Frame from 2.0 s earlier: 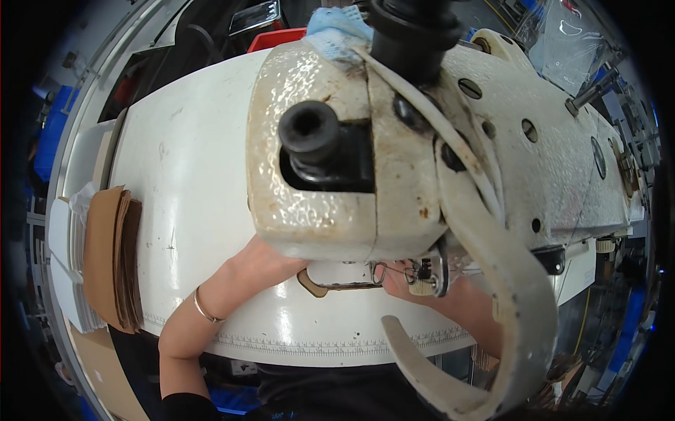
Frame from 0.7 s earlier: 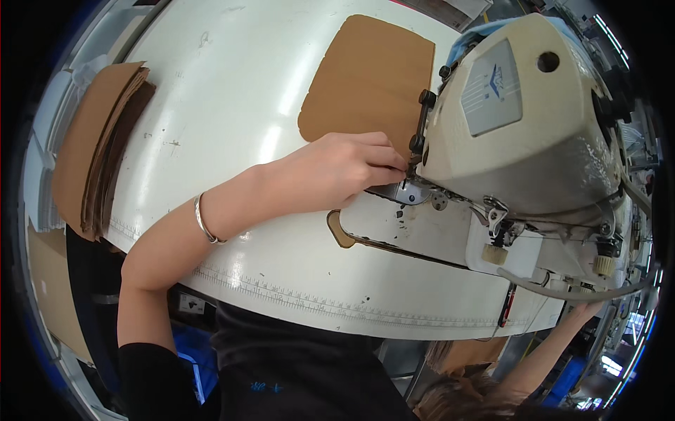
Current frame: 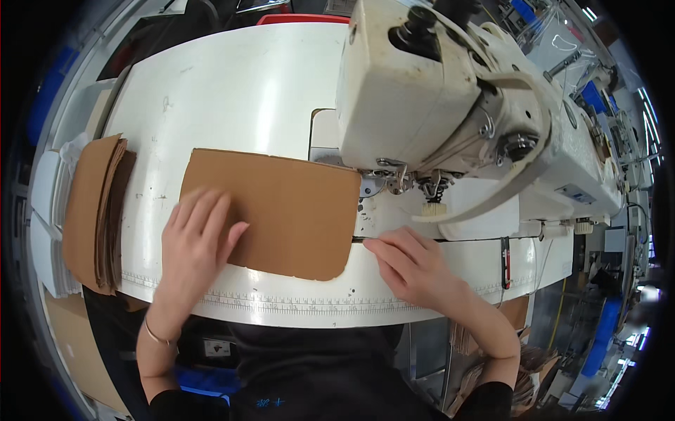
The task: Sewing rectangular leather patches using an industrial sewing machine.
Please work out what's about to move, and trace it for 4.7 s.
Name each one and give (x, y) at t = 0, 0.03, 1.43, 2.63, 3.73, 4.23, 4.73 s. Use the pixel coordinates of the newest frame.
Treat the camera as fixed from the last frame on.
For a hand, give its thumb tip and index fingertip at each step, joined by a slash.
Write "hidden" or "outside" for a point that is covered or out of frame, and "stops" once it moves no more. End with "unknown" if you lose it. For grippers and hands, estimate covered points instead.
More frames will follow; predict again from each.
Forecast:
brown leather patch: (272, 214) (275, 215) (270, 153) (315, 226) (282, 115) (269, 105) (276, 180)
left hand: (229, 236)/(216, 198) (231, 229)/(221, 188) (312, 232)/(345, 216) (337, 245)/(342, 208) (299, 222)/(339, 207) (305, 205)/(329, 195) (336, 247)/(340, 215)
right hand: (387, 262)/(376, 241) (385, 263)/(373, 243) (384, 227)/(383, 219) (388, 232)/(377, 218) (389, 222)/(374, 203) (390, 221)/(383, 217) (383, 229)/(365, 215)

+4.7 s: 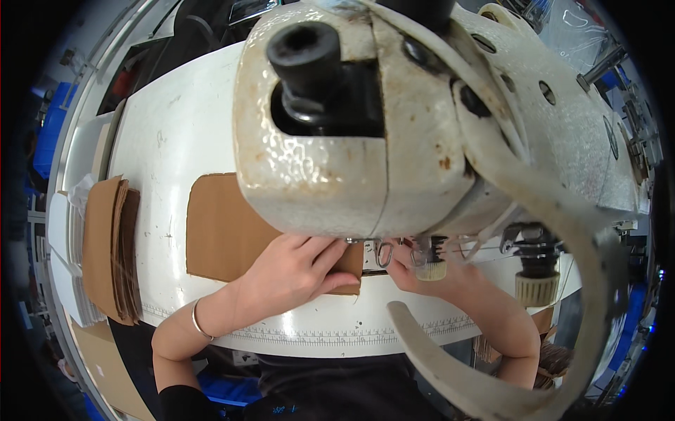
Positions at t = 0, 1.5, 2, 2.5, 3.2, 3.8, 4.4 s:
brown leather patch: (258, 232) (257, 153) (338, 323) (538, 327) (519, 342) stops
thin white lining sheet: hidden (504, 226) (504, 226) (504, 226) (504, 226) (501, 227) (434, 302)
left hand: (341, 278)/(343, 246) (253, 144)/(252, 119) (310, 359)/(310, 336) (309, 317)/(324, 297) (349, 328)/(363, 317) (468, 251)/(490, 227) (478, 201)/(467, 179)
right hand: (391, 256)/(369, 244) (370, 303)/(359, 293) (359, 361)/(360, 336) (536, 339)/(545, 332) (515, 280)/(521, 266) (505, 207)/(504, 197) (419, 378)/(427, 368)

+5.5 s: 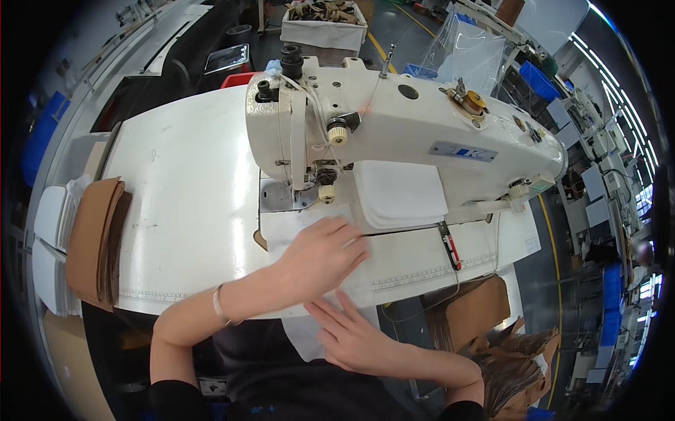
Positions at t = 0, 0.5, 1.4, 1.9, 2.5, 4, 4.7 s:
brown leather patch: (91, 240) (91, 240) (91, 240) (80, 229) (183, 352) (240, 267) (239, 265)
thin white lining sheet: (320, 282) (264, 271) (250, 262) (240, 263) (240, 263) (274, 226) (282, 279)
red and black thread snips: (449, 246) (466, 238) (472, 247) stops
left hand: (355, 253)/(362, 233) (242, 293)/(241, 255) (92, 258)/(90, 254) (84, 259)/(80, 249) (163, 328)/(161, 316) (262, 227)/(260, 227) (261, 225)/(259, 227)
right hand: (327, 349)/(332, 337) (465, 255)/(471, 241) (276, 289)/(261, 263) (160, 265)/(161, 261) (195, 355)/(185, 338) (279, 241)/(277, 239) (276, 242)/(275, 240)

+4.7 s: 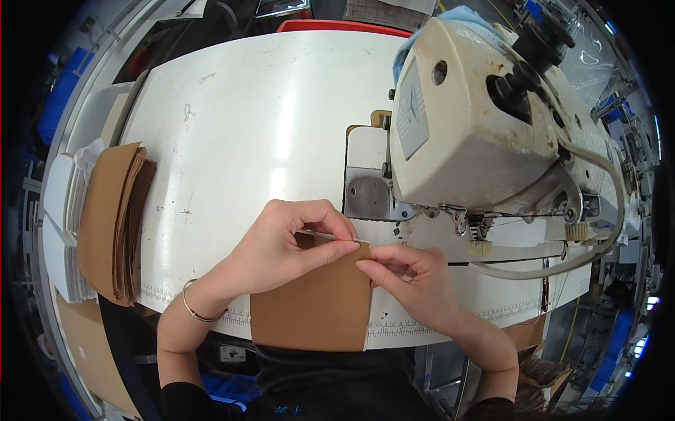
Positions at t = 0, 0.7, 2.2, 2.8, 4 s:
brown leather patch: (311, 295) (327, 288) (331, 275) (334, 302) (333, 307)
thin white lining sheet: (366, 316) (382, 321) (377, 322) (381, 328) (383, 319)
left hand: (349, 245)/(345, 247) (374, 232)/(364, 224) (344, 369)/(359, 343) (334, 384)/(344, 386) (337, 388)/(351, 396)
right hand: (363, 266)/(358, 258) (390, 283)/(380, 269) (378, 363)/(370, 349) (380, 377)/(377, 373) (375, 384)/(372, 381)

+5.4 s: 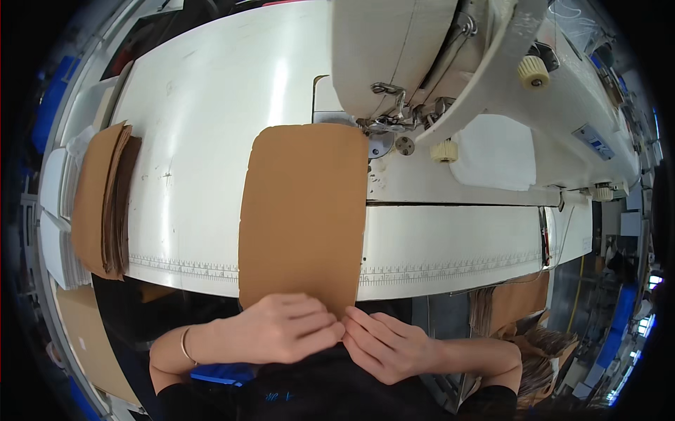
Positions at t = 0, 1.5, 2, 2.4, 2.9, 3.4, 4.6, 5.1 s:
brown leather patch: (304, 219) (274, 103) (279, 83) (271, 80) (264, 106) (271, 75) (278, 187) (254, 138)
left hand: (326, 336)/(334, 327) (326, 199)/(351, 176) (314, 176)/(327, 164) (315, 164)/(344, 147) (309, 163)/(326, 156) (316, 92)/(328, 65) (322, 253)/(351, 235) (313, 200)/(348, 183)
right hand: (359, 345)/(351, 331) (408, 186)/(392, 175) (391, 187)/(389, 178) (389, 184)/(388, 176) (386, 184)/(387, 178) (378, 206)/(372, 174) (387, 263)/(370, 241) (388, 203)/(375, 190)

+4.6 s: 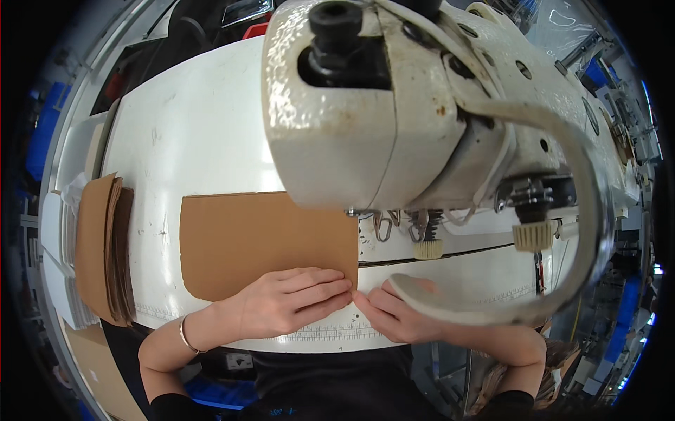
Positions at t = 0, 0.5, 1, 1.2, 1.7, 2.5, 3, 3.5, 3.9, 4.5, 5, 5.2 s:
brown leather patch: (270, 247) (242, 198) (227, 190) (225, 199) (300, 260) (276, 170) (264, 146) (238, 200) (249, 221) (239, 164) (251, 161) (237, 162)
left hand: (317, 309)/(344, 293) (305, 259)/(339, 242) (298, 222)/(329, 209) (310, 222)/(326, 211) (333, 280)/(334, 241) (312, 273)/(345, 250) (300, 237)/(330, 218) (327, 248)/(331, 230) (318, 284)/(347, 262) (303, 218)/(320, 203) (278, 155)/(290, 128) (238, 164)/(238, 136)
right hand: (380, 312)/(362, 294) (380, 254)/(366, 243) (392, 237)/(397, 239) (391, 237)/(399, 246) (391, 244)/(391, 246) (387, 264)/(362, 240) (396, 235)/(406, 241) (387, 246)/(381, 233) (381, 266)/(358, 251) (392, 243)/(383, 230) (379, 251)/(376, 242) (355, 312)/(345, 296)

